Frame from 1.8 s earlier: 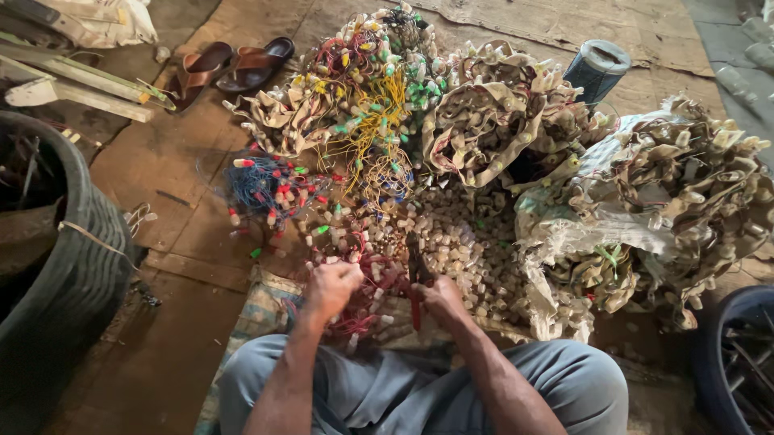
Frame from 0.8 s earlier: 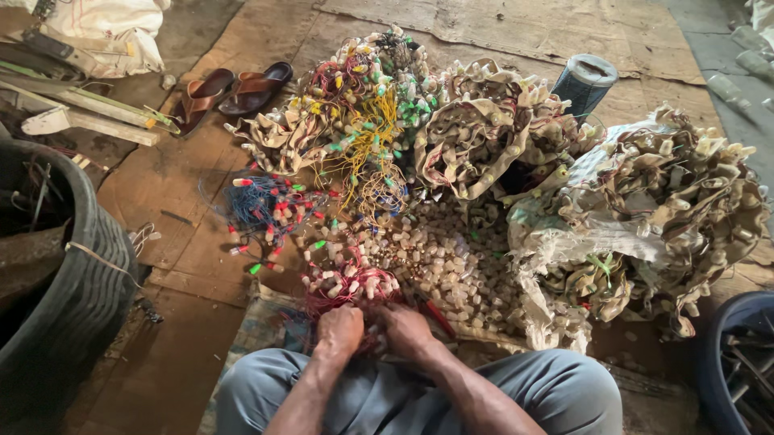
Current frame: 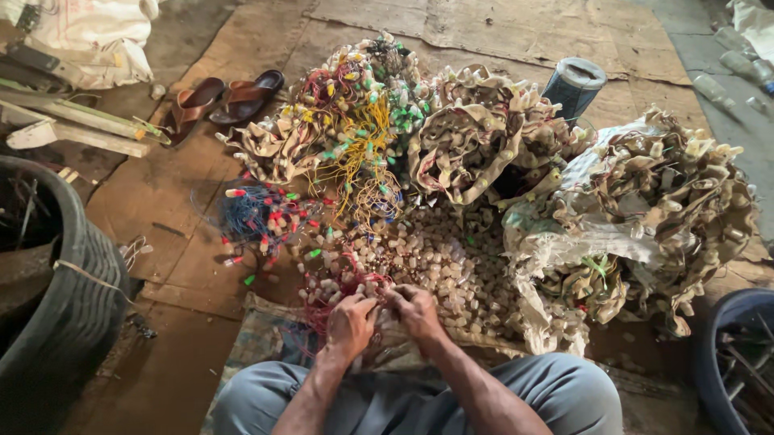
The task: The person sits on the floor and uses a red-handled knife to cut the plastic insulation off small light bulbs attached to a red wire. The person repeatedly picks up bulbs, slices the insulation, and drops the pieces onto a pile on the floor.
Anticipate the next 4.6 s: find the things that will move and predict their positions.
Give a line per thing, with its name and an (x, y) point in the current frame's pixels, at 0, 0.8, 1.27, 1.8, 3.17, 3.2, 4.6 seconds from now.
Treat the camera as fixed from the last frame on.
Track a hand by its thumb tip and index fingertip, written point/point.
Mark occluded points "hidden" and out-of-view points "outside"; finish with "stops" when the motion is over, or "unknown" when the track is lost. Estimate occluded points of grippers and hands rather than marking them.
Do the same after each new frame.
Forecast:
red-handled cutters: (417, 328) (417, 328) (387, 305) (386, 323) (386, 298) stops
left hand: (376, 309)/(375, 305) (362, 289)/(359, 284) (353, 284)/(350, 279) (352, 283)/(350, 279) (335, 274)/(337, 277) (335, 274)/(338, 277) (348, 277)/(351, 273)
right hand: (388, 294)/(384, 297) (413, 323)/(426, 331) (401, 312)/(395, 316) (392, 329)/(392, 322) (389, 305)/(388, 303) (388, 304)/(386, 300) (388, 307)/(391, 313)

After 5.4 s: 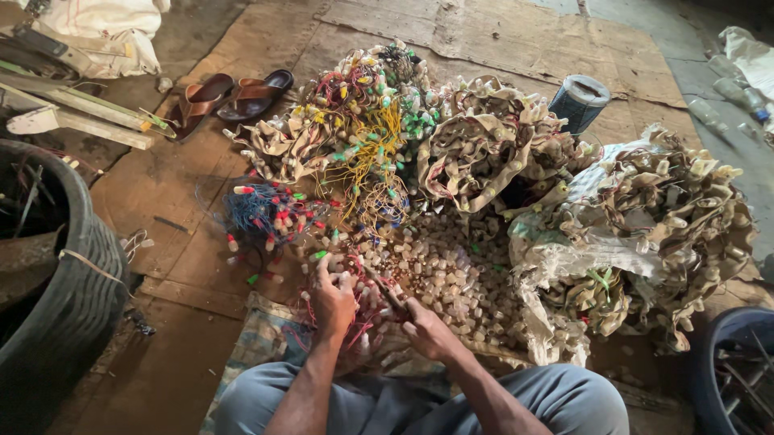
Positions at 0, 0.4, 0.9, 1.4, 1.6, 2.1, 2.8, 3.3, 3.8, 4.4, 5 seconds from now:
red-handled cutters: (395, 303) (395, 311) (397, 314) (388, 310) (385, 306) (410, 299) (411, 317) stops
left hand: (346, 277)/(331, 259) (353, 277)/(338, 254) (353, 281)/(340, 254) (356, 282)/(343, 254) (357, 279)/(342, 253) (325, 267)/(317, 257) (321, 265)/(314, 257) (389, 299)/(389, 286) (383, 299)/(379, 300) (386, 298)/(382, 301) (387, 296)/(387, 289)
right hand: (408, 327)/(403, 314) (403, 334)/(394, 311) (406, 335)/(395, 315) (394, 328)/(398, 310) (386, 324)/(385, 320) (405, 309)/(407, 304) (353, 339)/(362, 325) (400, 279)/(391, 293) (398, 286)/(390, 289) (399, 291)/(395, 287) (393, 291)/(389, 285)

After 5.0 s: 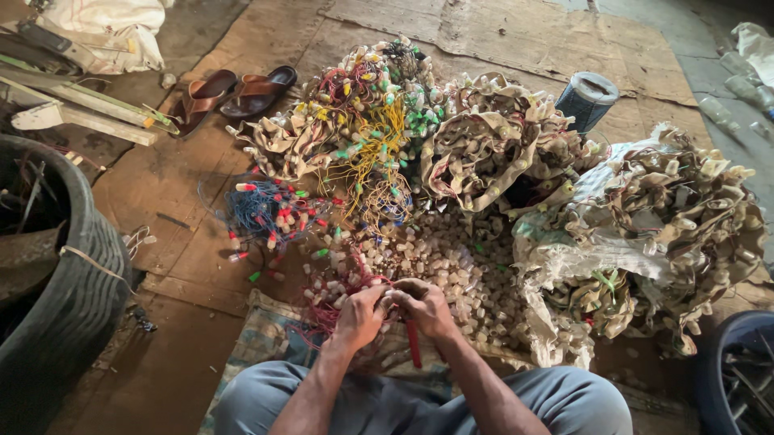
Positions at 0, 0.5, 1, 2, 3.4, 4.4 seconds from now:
red-handled cutters: (412, 327) (412, 327) (412, 327) (385, 325) (388, 325) (416, 309)
left hand: (388, 298)/(388, 290) (389, 304)/(381, 294) (369, 285)/(371, 280) (354, 276)/(353, 273) (349, 292)/(356, 288) (369, 315)/(375, 303)
right hand: (394, 293)/(391, 287) (411, 282)/(406, 288) (419, 332)/(426, 335) (391, 337)/(395, 341) (386, 339)/(387, 335) (411, 318)/(409, 317)

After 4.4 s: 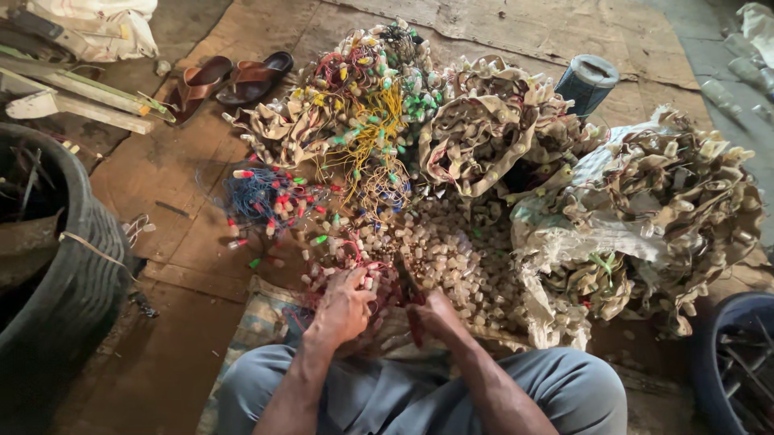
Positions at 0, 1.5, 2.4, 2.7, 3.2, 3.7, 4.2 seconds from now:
red-handled cutters: (412, 296) (409, 313) (409, 313) (409, 313) (409, 313) (409, 313) (401, 292)
left hand: (366, 304)/(373, 292) (387, 291)/(387, 280) (385, 288)/(384, 278) (386, 289)/(386, 278) (395, 289)/(390, 275) (376, 280)/(379, 277) (358, 263)/(362, 266)
right hand: (409, 307)/(407, 306) (397, 279)/(395, 284) (398, 284)/(393, 277) (400, 278)/(396, 280) (404, 272)/(397, 276) (427, 325)/(428, 320) (412, 328)/(404, 306)

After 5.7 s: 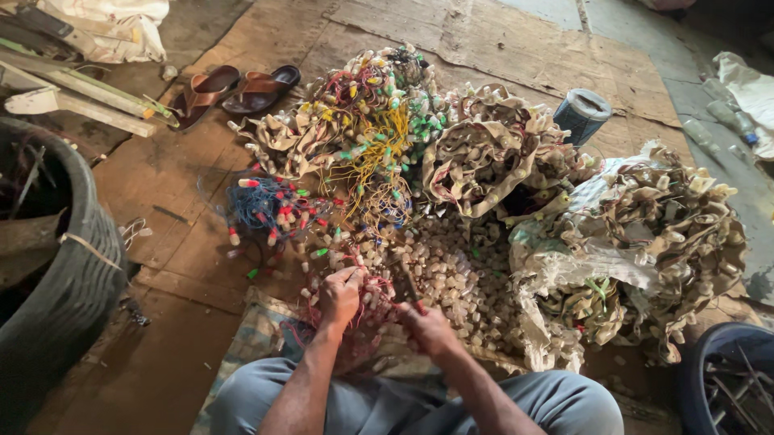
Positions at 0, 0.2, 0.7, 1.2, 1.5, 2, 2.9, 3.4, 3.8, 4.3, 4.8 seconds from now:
red-handled cutters: (409, 296) (418, 291) (419, 308) (419, 319) (419, 327) (419, 341) (419, 341) (416, 319) (421, 296) (399, 318) (403, 313)
left hand: (360, 269)/(360, 267) (360, 273)/(359, 264) (392, 335)/(386, 331) (385, 316)/(385, 314) (385, 313)/(383, 314) (382, 311)/(380, 311) (391, 301)/(388, 294) (377, 291)/(373, 285) (362, 280)/(361, 279) (368, 275)/(365, 271) (370, 281)/(368, 275)
right hand: (403, 311)/(405, 326) (413, 304)/(418, 317) (417, 314)/(420, 316) (397, 298)/(397, 317) (396, 305)/(392, 295) (402, 303)/(399, 294) (406, 291)/(400, 293) (421, 322)/(430, 329) (421, 325)/(414, 324) (402, 352)/(400, 344) (399, 339)/(402, 333)

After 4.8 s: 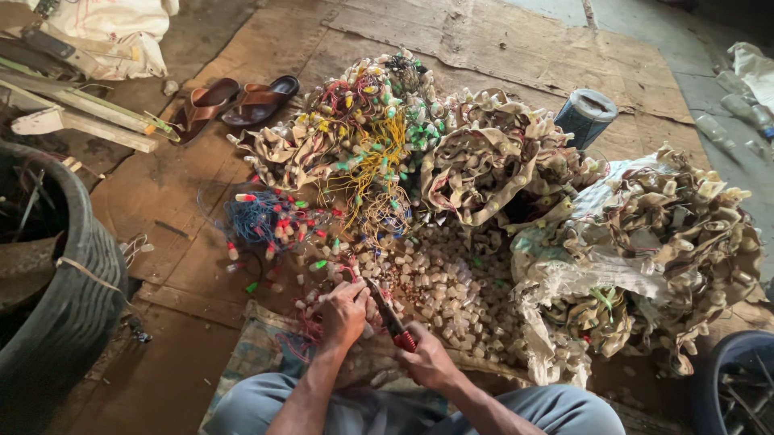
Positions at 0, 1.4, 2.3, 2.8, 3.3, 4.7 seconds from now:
red-handled cutters: (394, 325) (425, 350) (425, 350) (425, 350) (425, 350) (418, 322)
left hand: (366, 289)/(364, 283) (347, 274)/(354, 280) (383, 311)/(388, 303) (377, 313)/(382, 307) (381, 310)/(388, 299) (373, 296)/(372, 291)
right hand: (396, 348)/(399, 342) (420, 320)/(427, 315) (402, 297)/(392, 298) (398, 305)/(392, 300) (399, 302)/(393, 299) (411, 328)/(409, 328)

